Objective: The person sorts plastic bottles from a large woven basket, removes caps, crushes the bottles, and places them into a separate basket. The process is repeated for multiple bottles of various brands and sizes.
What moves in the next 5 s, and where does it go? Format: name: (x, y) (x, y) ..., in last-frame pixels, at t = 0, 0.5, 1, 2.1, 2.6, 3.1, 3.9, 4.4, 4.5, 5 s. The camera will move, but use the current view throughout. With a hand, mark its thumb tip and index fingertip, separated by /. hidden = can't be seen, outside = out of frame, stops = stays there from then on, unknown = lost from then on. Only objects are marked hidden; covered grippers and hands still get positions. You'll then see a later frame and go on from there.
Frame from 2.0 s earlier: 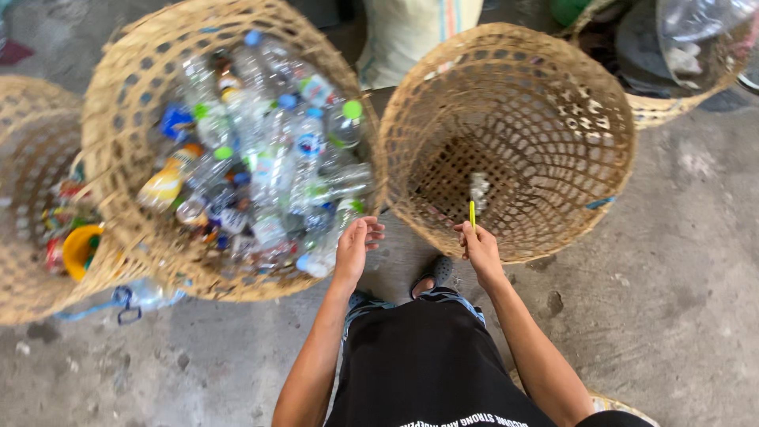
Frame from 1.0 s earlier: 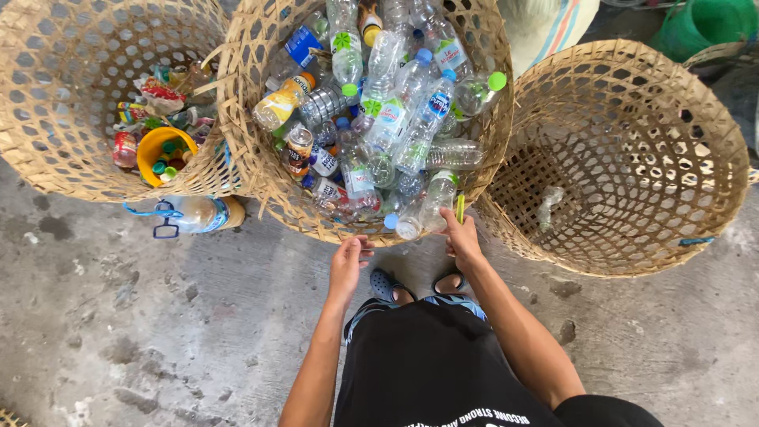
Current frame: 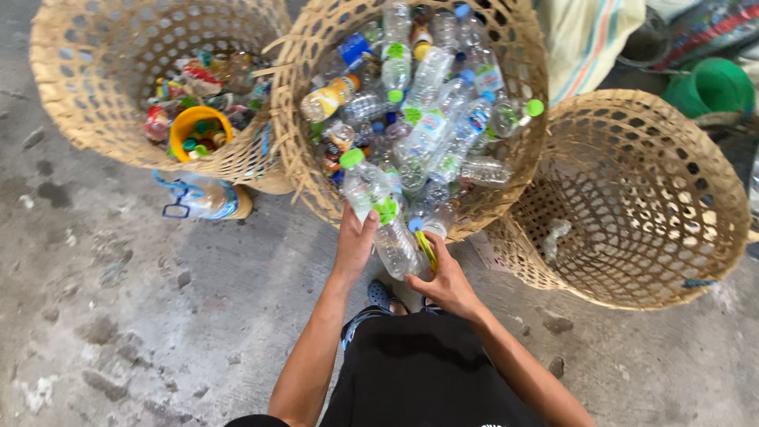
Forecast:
yellow utility knife: (426, 249) (342, 216) (165, 215) (141, 153) (137, 132) (157, 128) (182, 143) (155, 133) (159, 132) (183, 145)
clear Ades bottle with green neck ring: (382, 216) (294, 232) (169, 239) (69, 153) (100, 115) (120, 104) (159, 113) (128, 103) (129, 107) (164, 123)
green and white Ades label: (382, 208) (292, 222) (158, 229) (52, 142) (80, 104) (83, 100) (127, 99) (84, 89) (85, 87) (90, 79)
green bottle cap: (351, 158) (246, 176) (101, 196) outside (52, 63) (86, 50) (148, 59) (109, 48) (110, 54) (145, 75)
left hand: (375, 212)/(367, 186) (278, 225)/(269, 202) (143, 235)/(135, 215) (45, 160)/(64, 143) (83, 119)/(95, 117) (94, 89)/(93, 87) (118, 85)/(116, 71) (95, 83)/(112, 94) (94, 84)/(99, 90) (97, 87)/(96, 82)
right hand: (404, 277)/(420, 230) (352, 226)/(344, 207) (190, 221)/(162, 204) (130, 166)/(135, 155) (106, 145)/(133, 132) (127, 130)/(156, 129) (153, 145)/(181, 145) (126, 135)/(154, 134) (133, 135)/(158, 136) (152, 147)/(186, 149)

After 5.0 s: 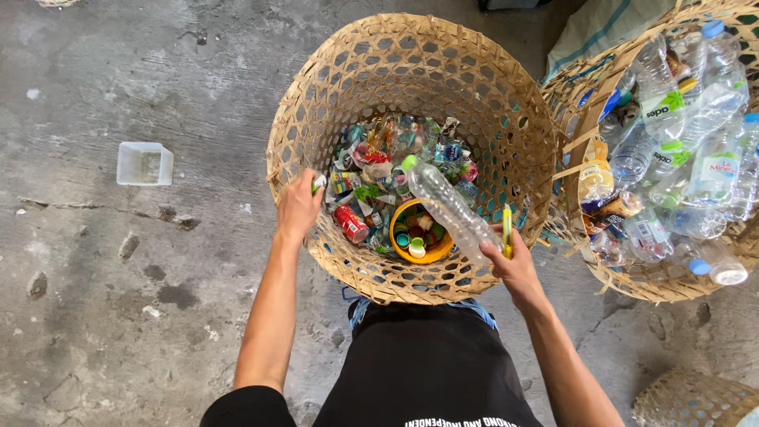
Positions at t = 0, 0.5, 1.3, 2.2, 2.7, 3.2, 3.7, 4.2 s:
yellow utility knife: (508, 231) (514, 239) (547, 252) (636, 270) (632, 299) (717, 347) (739, 344) outside
clear Ades bottle with green neck ring: (453, 211) (451, 224) (481, 240) (562, 235) (576, 241) (668, 274) (751, 344) outside
green bottle cap: (409, 164) (396, 182) (423, 195) hidden hidden hidden hidden hidden
left hand: (318, 188)/(313, 183) (390, 187)/(391, 168) (429, 186)/(414, 201) (439, 203)/(420, 209) (538, 191)/(527, 190) (637, 222)/(640, 224) outside outside
right hand: (482, 245)/(489, 231) (490, 258)/(494, 236) (531, 266)/(525, 250) (596, 277)/(618, 250) (607, 291)/(642, 275) (693, 318)/(736, 309) (718, 340)/(700, 328) outside/(745, 345)

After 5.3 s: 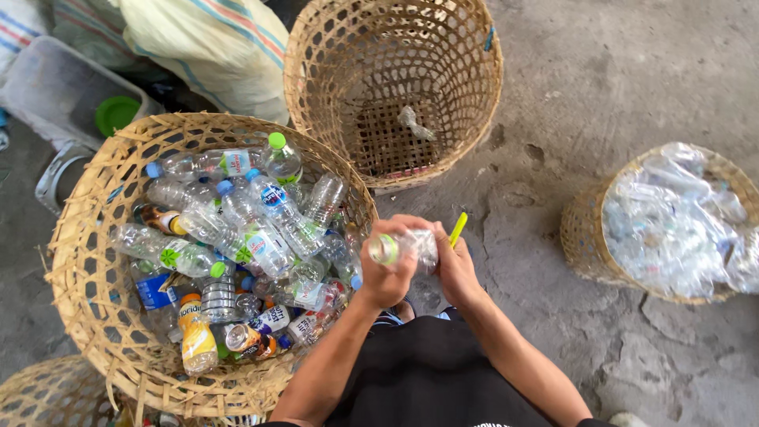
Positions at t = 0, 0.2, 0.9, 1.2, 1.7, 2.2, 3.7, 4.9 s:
yellow utility knife: (457, 231) (444, 214) (507, 185) (524, 142) (480, 127) (440, 94) (511, 116) (443, 188)
clear Ades bottle with green neck ring: (406, 249) (433, 262) (447, 187) (459, 182) (471, 191) (410, 146) (400, 147) (400, 147)
left hand: (414, 252)/(411, 232) (446, 255)/(448, 234) (453, 151)/(452, 147) (480, 148)/(474, 136) (500, 145)/(501, 126) (398, 93)/(405, 97) (384, 124)/(389, 131) (344, 236)/(333, 233)
right hand: (438, 231)/(425, 246) (433, 237)/(421, 251) (494, 173)/(498, 145) (510, 140)/(496, 149) (474, 142)/(461, 162) (426, 101)/(436, 84) (512, 123)/(499, 130) (450, 198)/(444, 199)

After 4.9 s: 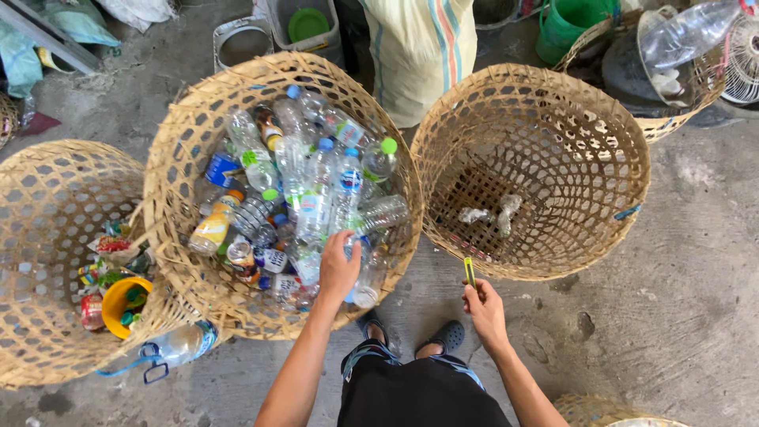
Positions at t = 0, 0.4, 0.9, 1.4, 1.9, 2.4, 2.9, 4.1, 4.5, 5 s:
yellow utility knife: (470, 274) (440, 263) (427, 254) (373, 285) (297, 349) outside outside outside (80, 393) (141, 308)
clear Pure Life bottle with blue neck ring: (346, 193) (347, 173) (359, 209) (337, 292) (258, 383) outside outside outside outside (66, 361)
blue Pure Life label: (350, 180) (344, 162) (360, 194) (335, 287) (246, 376) outside outside outside outside outside
blue bottle cap: (351, 152) (347, 136) (365, 152) (321, 237) (199, 338) outside outside outside outside outside
left hand: (358, 243)/(352, 233) (365, 201)/(335, 177) (366, 243)/(347, 200) (349, 317)/(329, 277) (260, 373)/(254, 332) outside/(174, 400) outside outside outside outside/(3, 344)
right hand: (467, 287)/(463, 283) (435, 274)/(431, 270) (427, 270)/(420, 262) (366, 301)/(369, 274) (314, 361)/(292, 338) outside outside outside outside/(74, 392) (139, 312)/(143, 324)

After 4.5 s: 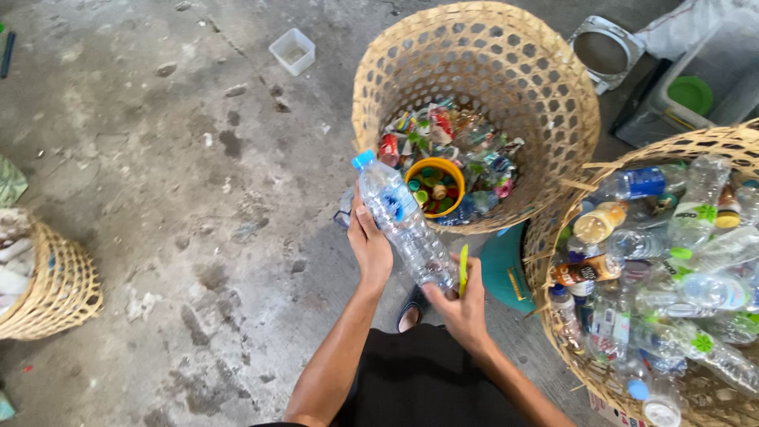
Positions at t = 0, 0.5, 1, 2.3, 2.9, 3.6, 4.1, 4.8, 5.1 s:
yellow utility knife: (463, 269) (512, 237) (531, 224) (479, 186) (492, 195) (513, 207) (517, 217) (518, 274) (529, 317)
clear Pure Life bottle with blue neck ring: (409, 228) (441, 227) (470, 208) (463, 140) (463, 151) (474, 158) (473, 180) (497, 218) (517, 244)
blue Pure Life label: (395, 205) (410, 195) (450, 181) (444, 89) hidden hidden hidden hidden hidden
blue bottle cap: (363, 160) (378, 195) hidden (465, 83) (456, 95) (450, 111) (438, 135) hidden hidden
left hand: (362, 205)/(360, 182) (396, 154)/(408, 162) (462, 182)/(457, 180) (440, 87)/(442, 97) (414, 118)/(403, 100) (454, 93)/(448, 103) (447, 122)/(426, 140) (439, 179)/(433, 180) (503, 173)/(510, 186)
right hand: (424, 285)/(451, 260) (512, 241)/(495, 247) (507, 228)/(524, 217) (460, 169)/(478, 186) (474, 182)/(489, 187) (521, 207)/(493, 209) (483, 215)/(516, 204) (487, 260)/(519, 262) (493, 296)/(534, 300)

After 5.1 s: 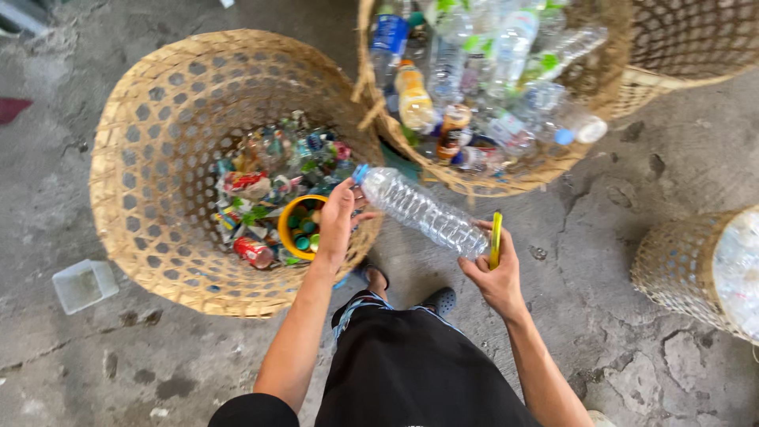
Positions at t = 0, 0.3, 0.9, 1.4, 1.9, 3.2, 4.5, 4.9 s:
yellow utility knife: (495, 240) (575, 287) (747, 372) (729, 261) (656, 181) outside outside outside
clear Pure Life bottle with blue neck ring: (422, 212) (505, 241) (656, 307) (687, 255) (700, 238) (756, 105) outside outside
left hand: (345, 193)/(359, 183) (450, 192)/(458, 192) (595, 245)/(605, 253) (712, 244)/(716, 238) (738, 247)/outside outside outside outside
right hand: (462, 261)/(480, 225) (539, 290)/(569, 261) (700, 351)/(748, 342) (712, 263)/(692, 260) (673, 203)/(644, 201) outside outside outside

